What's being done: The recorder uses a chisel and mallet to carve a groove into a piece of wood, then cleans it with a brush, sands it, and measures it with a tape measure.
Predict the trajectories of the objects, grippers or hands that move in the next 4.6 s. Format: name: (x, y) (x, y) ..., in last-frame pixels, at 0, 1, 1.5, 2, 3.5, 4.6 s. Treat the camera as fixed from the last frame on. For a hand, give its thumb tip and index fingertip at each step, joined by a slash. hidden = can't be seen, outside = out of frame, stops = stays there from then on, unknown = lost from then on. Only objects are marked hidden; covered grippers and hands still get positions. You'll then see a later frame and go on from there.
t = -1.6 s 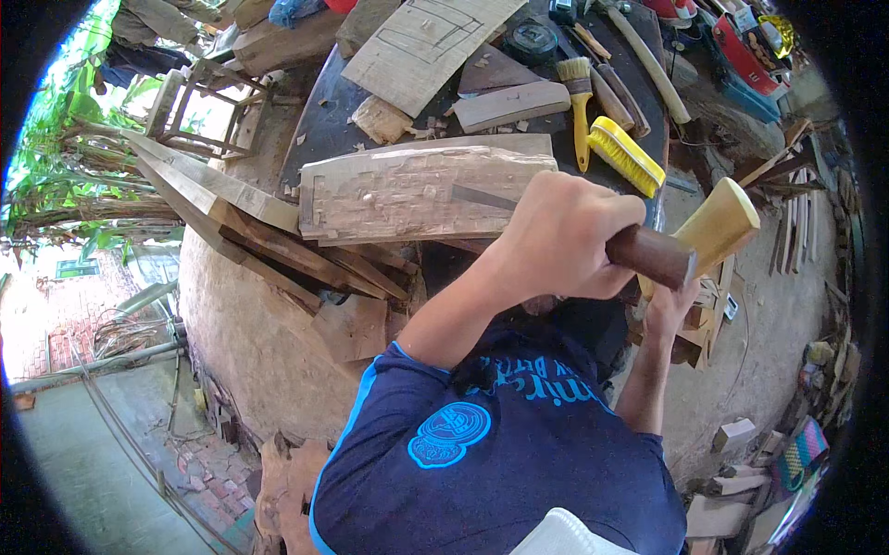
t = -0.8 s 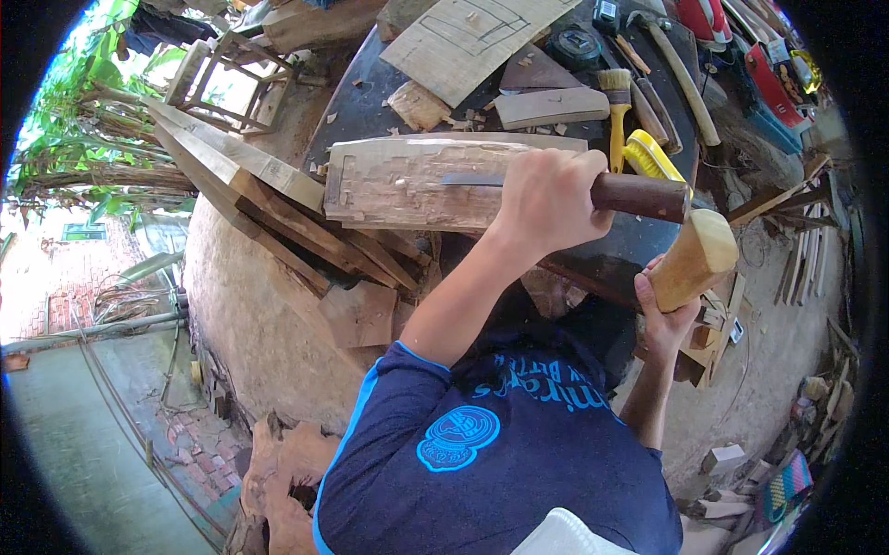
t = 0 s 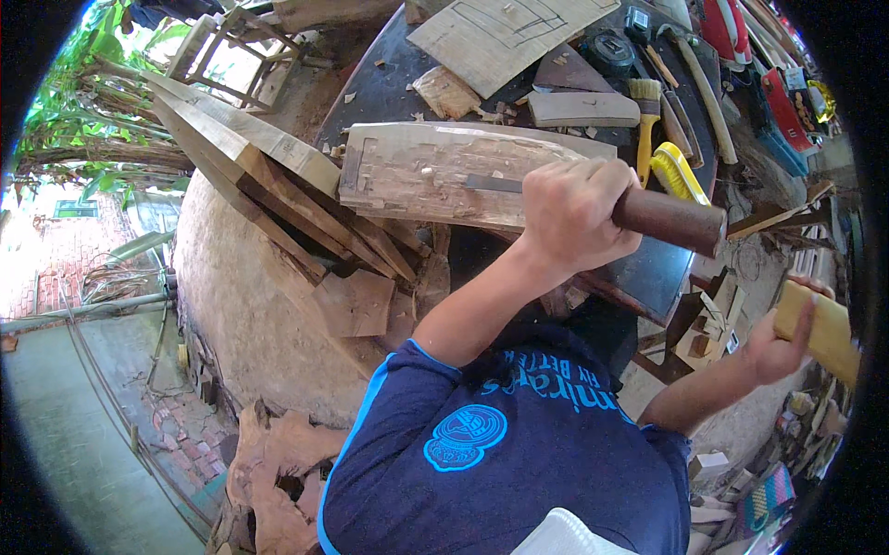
chisel with dark wooden handle: (632, 210) (631, 209) (620, 190) (298, 236) (339, 244) (689, 262)
light wooden mallet: (822, 329) (777, 273) (671, 259) (715, 306) (678, 275) (676, 303)
carved wooden board: (469, 176) (469, 176) (469, 176) (469, 176) (498, 195) (481, 191)
left hand: (635, 214)/(624, 190) (628, 211)/(616, 190) (619, 208)/(611, 191) (334, 196)/(344, 180) (363, 223)/(351, 226) (658, 262)/(669, 234)
right hand: (807, 310)/(817, 280) (712, 268)/(729, 260) (652, 303)/(668, 277) (669, 314)/(681, 310) (629, 296)/(650, 288) (624, 298)/(655, 283)

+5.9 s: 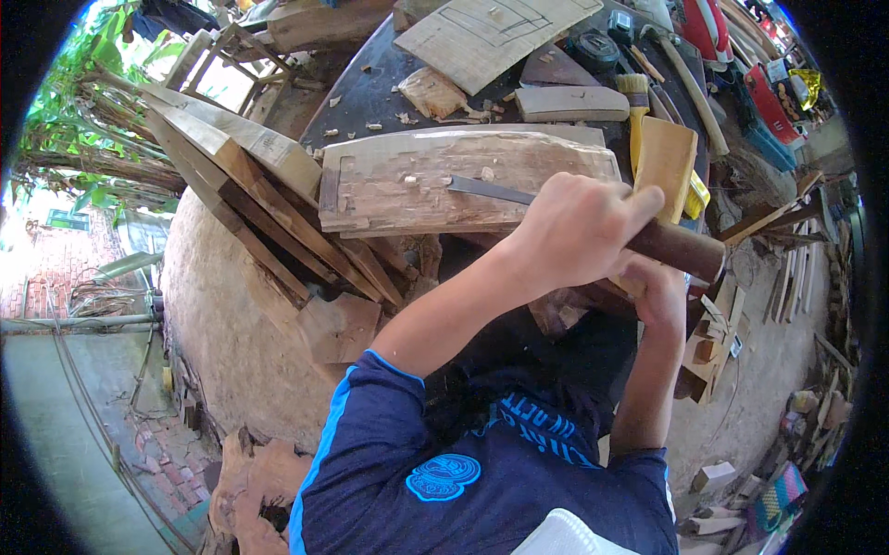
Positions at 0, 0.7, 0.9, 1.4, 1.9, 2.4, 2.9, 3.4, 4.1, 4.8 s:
chisel with dark wooden handle: (653, 240) (621, 132) (624, 146) (582, 161) (620, 168) (643, 182) (621, 138) (635, 199) (613, 185) (636, 161)
light wooden mallet: (664, 173) (814, 322) (730, 187) (798, 285) (773, 285) (780, 296) (745, 186) (786, 280) (790, 296) (726, 288)
left hand: (625, 250)/(642, 199) (624, 146)/(610, 134) (625, 159)/(606, 144) (573, 176)/(558, 154) (612, 183)/(599, 163) (631, 195)/(612, 176) (621, 158)/(598, 142) (626, 211)/(607, 192) (603, 203)/(589, 178) (630, 172)/(613, 158)
right hand: (625, 267)/(628, 228) (789, 281)/(801, 274) (753, 253)/(775, 239) (747, 255)/(764, 247) (725, 280)/(754, 260) (743, 282)/(772, 255) (687, 224)/(720, 203) (746, 273)/(768, 251) (729, 271)/(747, 252) (674, 296)/(690, 290)

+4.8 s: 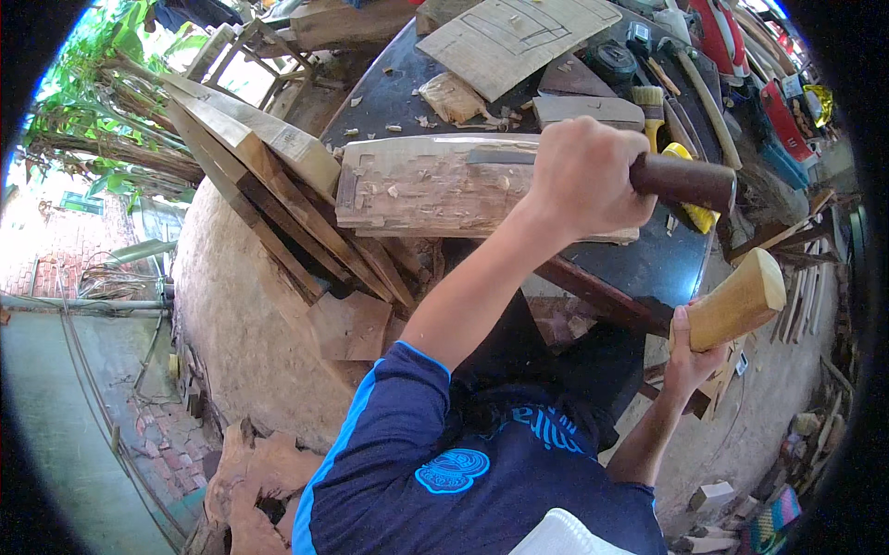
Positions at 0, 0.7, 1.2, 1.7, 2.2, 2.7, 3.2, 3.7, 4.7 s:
chisel with dark wooden handle: (649, 173) (637, 101) (639, 112) (655, 138) (645, 148) (638, 144) (627, 99) (633, 101) (640, 126)
light wooden mallet: (733, 304) (791, 295) (806, 165) (812, 248) (799, 218) (791, 270) (761, 279) (780, 289) (820, 239)
left hand: (643, 184)/(626, 170) (646, 111)/(626, 109) (648, 128)/(627, 119) (645, 149)/(630, 136) (642, 158)/(631, 144) (634, 157)/(622, 141) (639, 104)/(616, 106) (636, 109)/(618, 107) (639, 143)/(623, 129)
right hand: (682, 310)/(698, 304) (728, 292)/(760, 279) (772, 212)/(790, 187) (762, 238)/(782, 220) (758, 240)/(771, 226) (739, 276)/(760, 266) (706, 294)/(728, 281) (721, 294)/(748, 278) (776, 233)/(791, 216)

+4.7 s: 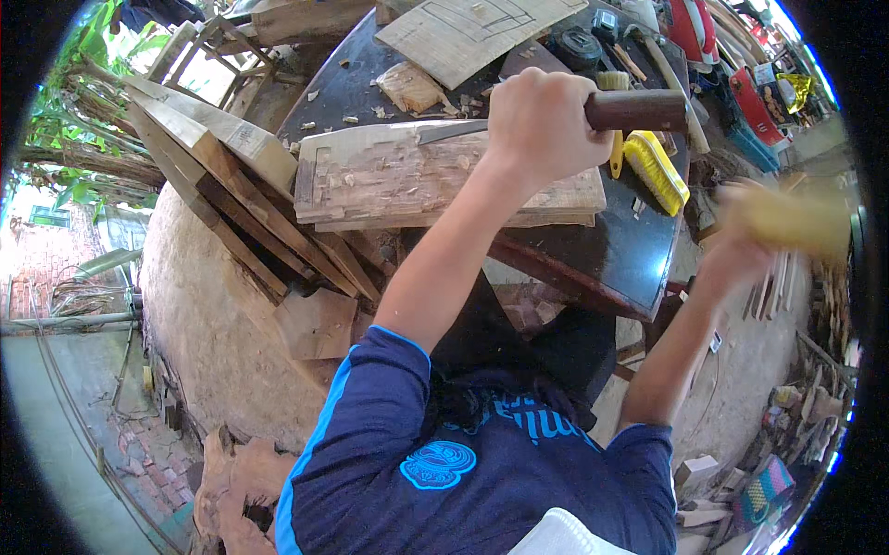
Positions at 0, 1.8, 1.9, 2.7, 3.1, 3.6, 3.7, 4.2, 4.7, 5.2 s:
chisel with dark wooden handle: (603, 111) (589, 84) (580, 82) (567, 76) (564, 76) (585, 91) (565, 91) (582, 102) (581, 113) (585, 120)
light wooden mallet: (792, 219) (704, 288) (722, 272) (665, 243) (836, 293) (733, 152) (682, 126) (795, 214) (681, 141) (694, 173)
left hand: (602, 128)/(585, 115) (595, 96)/(571, 91) (593, 93)/(569, 89) (583, 86)/(565, 84) (583, 84)/(566, 85) (588, 99)/(571, 94) (582, 100)/(563, 96) (586, 115)/(570, 109) (585, 124)/(572, 115) (589, 136)/(574, 121)
right hand: (745, 215)/(760, 197) (649, 281)/(672, 272) (663, 277)/(688, 267) (640, 275)/(667, 255) (792, 238)/(801, 238) (678, 177)/(699, 154) (657, 186)/(671, 153) (706, 173)/(727, 159) (668, 187)/(689, 160) (652, 196)/(682, 181)

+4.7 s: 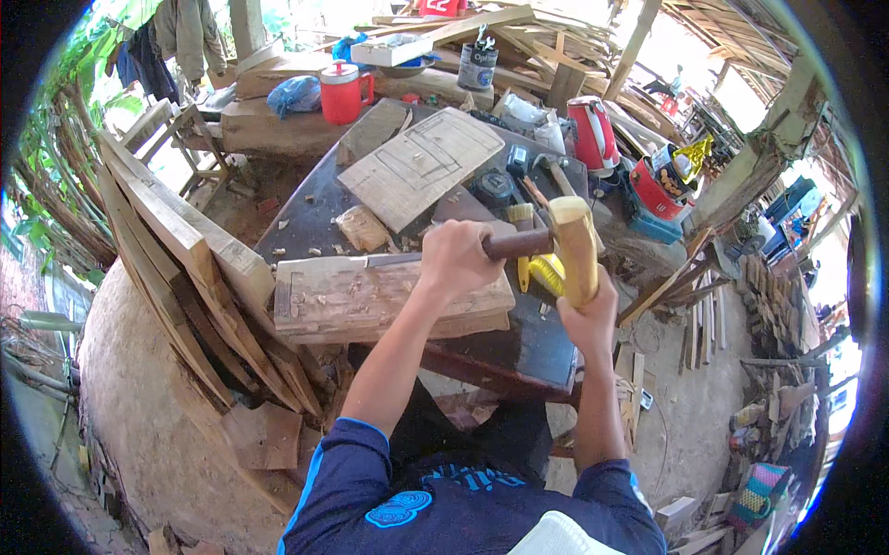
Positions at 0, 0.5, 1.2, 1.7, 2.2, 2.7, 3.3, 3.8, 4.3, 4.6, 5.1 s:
chisel with dark wooden handle: (497, 246) (500, 251) (509, 256) (481, 249) (491, 266) (484, 254) (481, 263) (490, 247) (500, 251) (501, 246) (499, 240)
light wooden mallet: (576, 251) (588, 273) (621, 261) (614, 279) (578, 294) (564, 302) (561, 301) (565, 302) (567, 306) (564, 303) (575, 292)
left hand: (500, 254)/(491, 248) (504, 263)/(492, 252) (496, 267)/(490, 259) (470, 261)/(466, 250) (485, 279)/(478, 269) (487, 267)/(478, 260) (474, 274)/(465, 266) (489, 260)/(477, 253) (497, 265)/(482, 255) (497, 262)/(481, 255) (497, 257)/(489, 247)
right hand: (569, 289)/(584, 264) (556, 299)/(580, 282) (583, 293)/(596, 273) (568, 300)/(588, 283) (542, 323)/(558, 306) (535, 333)/(552, 313) (533, 336)/(549, 314) (533, 335)/(551, 312) (533, 336)/(552, 314) (533, 338)/(551, 315) (554, 329)/(569, 303)

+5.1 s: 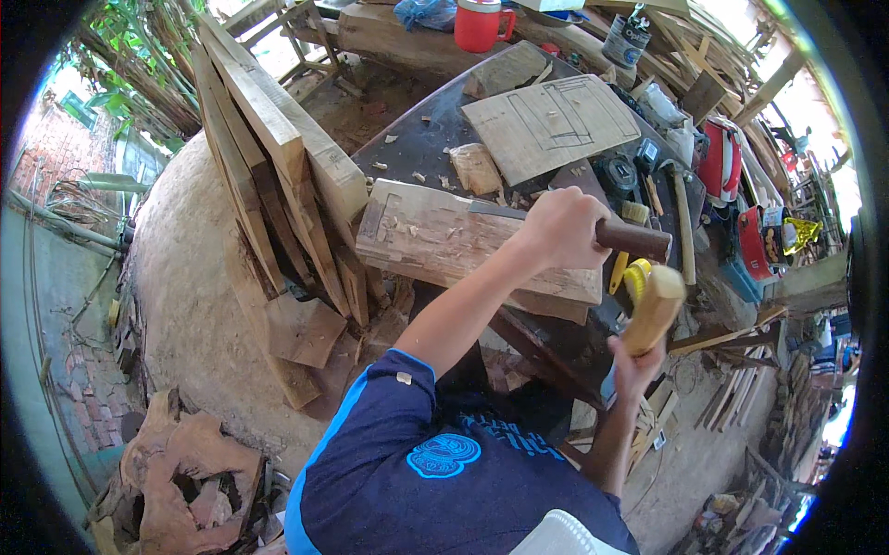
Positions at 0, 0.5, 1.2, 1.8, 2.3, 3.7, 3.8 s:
chisel with dark wooden handle: (608, 233) (605, 233) (596, 233) (603, 220) (575, 215) (582, 208) (567, 199)
light wooden mallet: (653, 312) (672, 254) (698, 321) (763, 328) (683, 231) (757, 295) (655, 226)
left hand: (601, 250)/(597, 236) (587, 242)/(581, 227) (592, 247)/(585, 232) (594, 233)/(585, 218) (579, 228)/(571, 210) (584, 226)/(580, 212) (573, 217)/(569, 206)
right hand: (620, 338)/(643, 320) (672, 297)/(687, 283) (643, 320)/(672, 307) (725, 297)/(746, 277) (657, 272)/(676, 249) (696, 273)/(723, 261) (658, 267)/(683, 246)

